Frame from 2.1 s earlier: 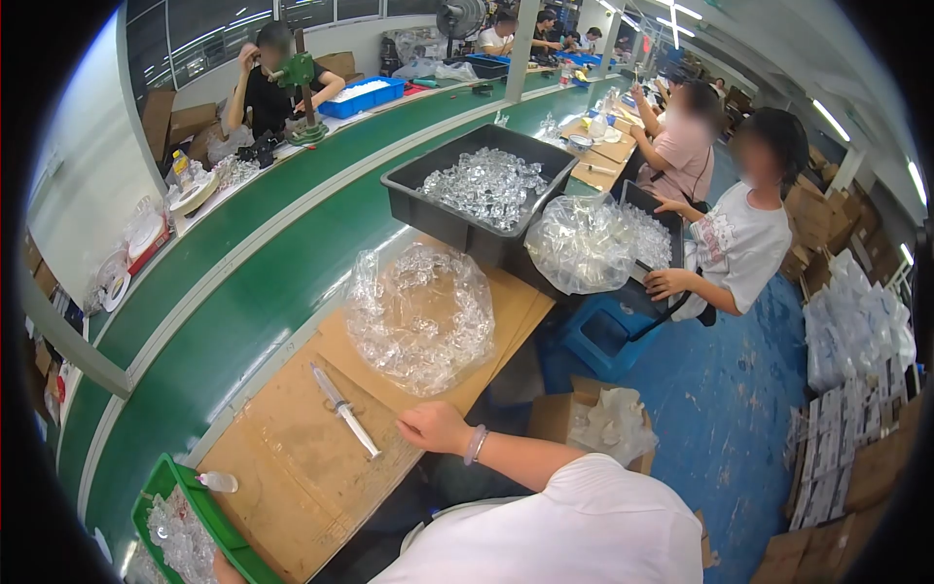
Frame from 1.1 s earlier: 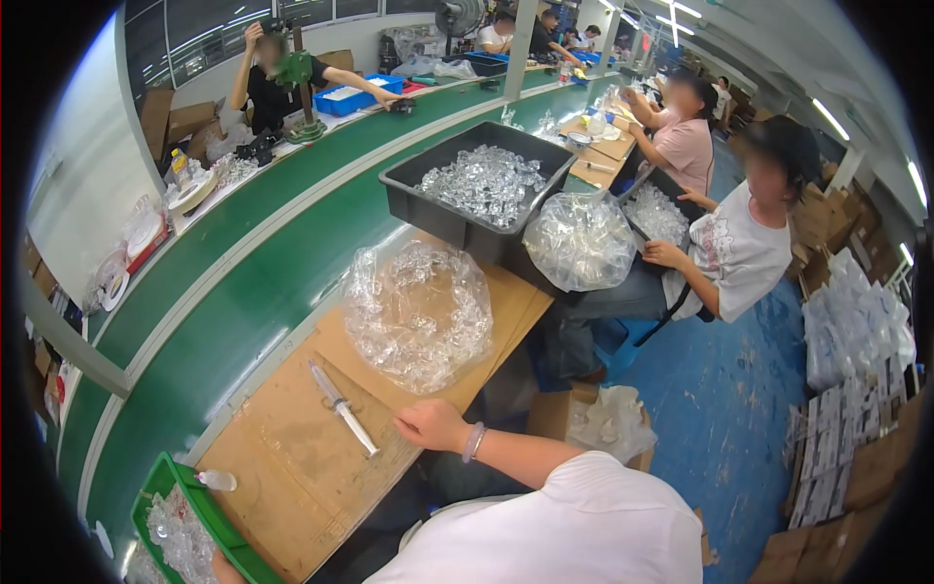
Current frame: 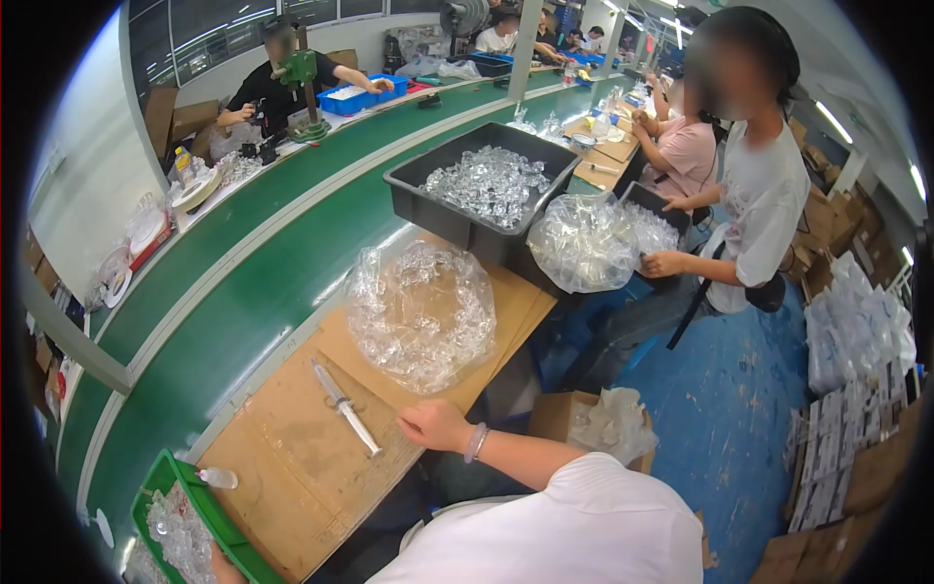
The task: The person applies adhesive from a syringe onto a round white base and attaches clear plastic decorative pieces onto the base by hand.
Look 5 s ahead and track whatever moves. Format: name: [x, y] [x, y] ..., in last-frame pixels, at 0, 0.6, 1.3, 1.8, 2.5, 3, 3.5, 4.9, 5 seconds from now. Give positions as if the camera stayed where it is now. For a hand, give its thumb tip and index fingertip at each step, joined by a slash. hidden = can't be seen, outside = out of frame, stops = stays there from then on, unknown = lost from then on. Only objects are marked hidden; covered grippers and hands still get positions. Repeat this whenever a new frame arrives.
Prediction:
left hand: [233, 552]/[223, 542] [234, 549]/[231, 539] [233, 552]/[225, 542] [235, 547]/[234, 541] [228, 546]/[229, 536] [230, 550]/[227, 541] [230, 538]/[225, 527] [268, 581]/[234, 570] [266, 583]/[234, 569]

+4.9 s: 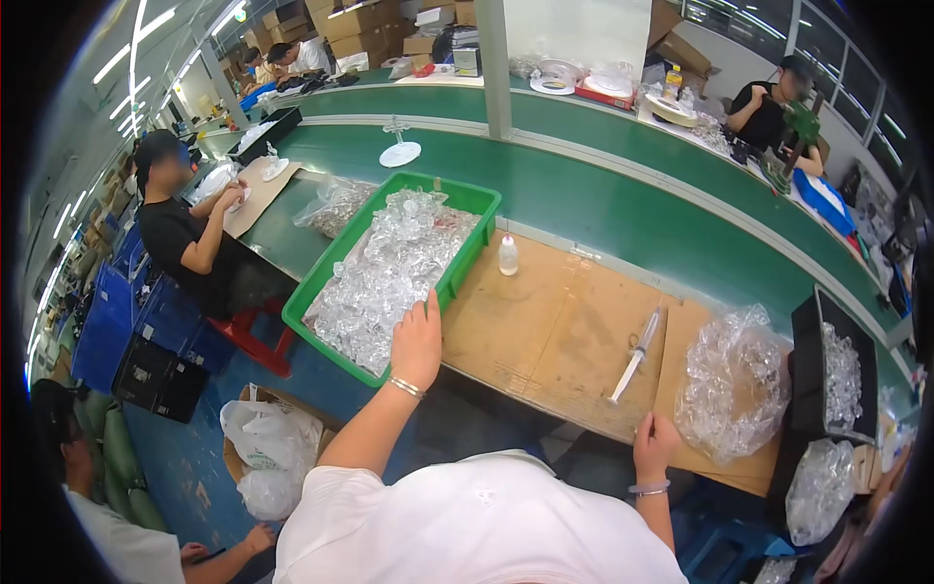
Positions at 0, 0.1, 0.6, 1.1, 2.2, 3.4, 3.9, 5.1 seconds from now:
round white base with clear cross: [400, 153] [400, 153] [400, 153] [400, 153] [425, 165] [579, 336] [589, 338] [589, 338]
left hand: [427, 327]/[426, 291] [424, 326]/[427, 291] [438, 336]/[426, 293] [443, 315]/[429, 292] [419, 125]/[424, 116] [598, 285]/[608, 271] [443, 252]/[442, 244] [502, 343]/[502, 308]
right hand: [648, 416]/[647, 425] [649, 414]/[647, 423] [648, 417]/[648, 427] [649, 416]/[648, 430] [649, 416]/[650, 425] [742, 417]/[739, 409] [756, 398]/[758, 390] [594, 358]/[582, 344]

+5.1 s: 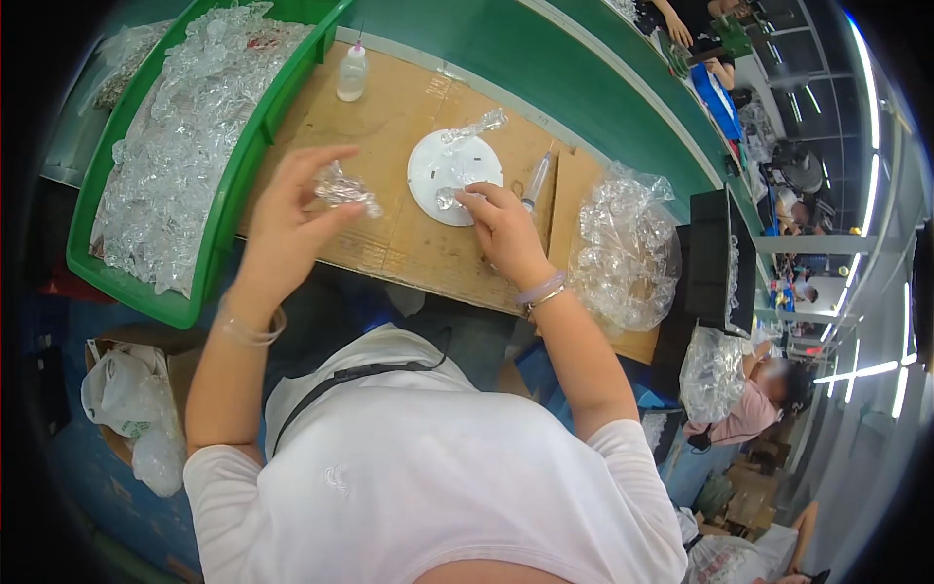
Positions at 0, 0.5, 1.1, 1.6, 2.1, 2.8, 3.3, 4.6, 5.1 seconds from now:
larger clear plastic ornament: [344, 191] [415, 162] [392, 165] [429, 177] [435, 175] hidden hidden [449, 189] [445, 187]
small clear plastic ornament: [450, 199] hidden hidden [448, 206] [448, 210] hidden hidden [474, 224] [470, 216]
left hand: [354, 210]/[351, 153] [399, 162]/[409, 164] [398, 178]/[408, 165] [426, 201]/[434, 172] [429, 194]/[437, 170] unknown
right hand: [476, 215]/[460, 196] [465, 240]/[457, 222] [466, 239]/[463, 233] [471, 232]/[462, 216] [474, 233]/[465, 217] unknown

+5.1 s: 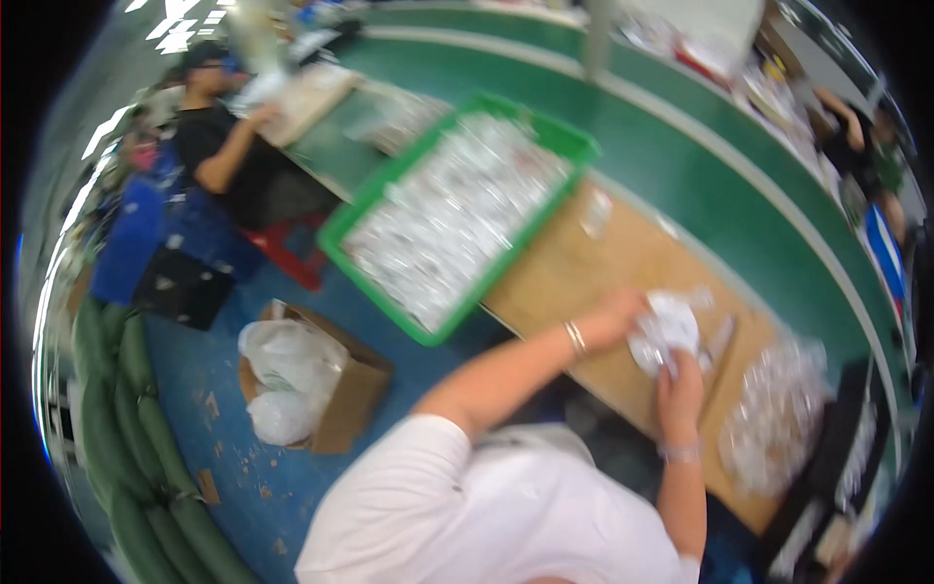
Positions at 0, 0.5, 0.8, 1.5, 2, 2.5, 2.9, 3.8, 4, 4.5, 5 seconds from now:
clear syringe with white plunger: [708, 358] [708, 358] [708, 358] [703, 366] [703, 363] [708, 355] [723, 387] [672, 441] [659, 452] stops
larger clear plastic ornament: [648, 327] [653, 323] [650, 329] [651, 329] [652, 329] [650, 323] [653, 322] [680, 334] stops
right hand: [664, 368]/[672, 349] [657, 365]/[659, 350] [691, 372]/[699, 351] [676, 406]/[707, 360] [664, 419]/[706, 356] [666, 400]/[713, 348] [688, 445]/[733, 388] unknown

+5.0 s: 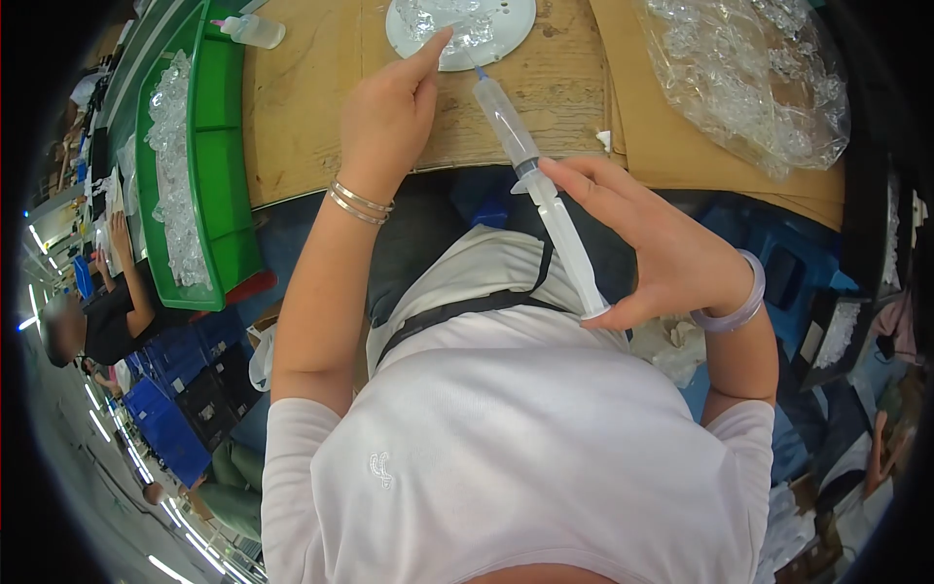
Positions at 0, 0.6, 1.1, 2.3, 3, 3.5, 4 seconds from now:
clear syringe with white plunger: [536, 178] [532, 174] hidden [609, 146] [596, 170] [574, 158] hidden
larger clear plastic ornament: [438, 15] [438, 15] [438, 15] [430, 18] [464, 22] [472, 20] [474, 31]
small clear plastic ornament: [470, 38] [470, 38] [470, 38] [467, 40] [502, 9] [508, 9] [510, 24]
left hand: [433, 74]/[452, 39] [424, 70]/[449, 36] [427, 68]/[450, 37] outside [404, 23]/[408, 2] outside outside

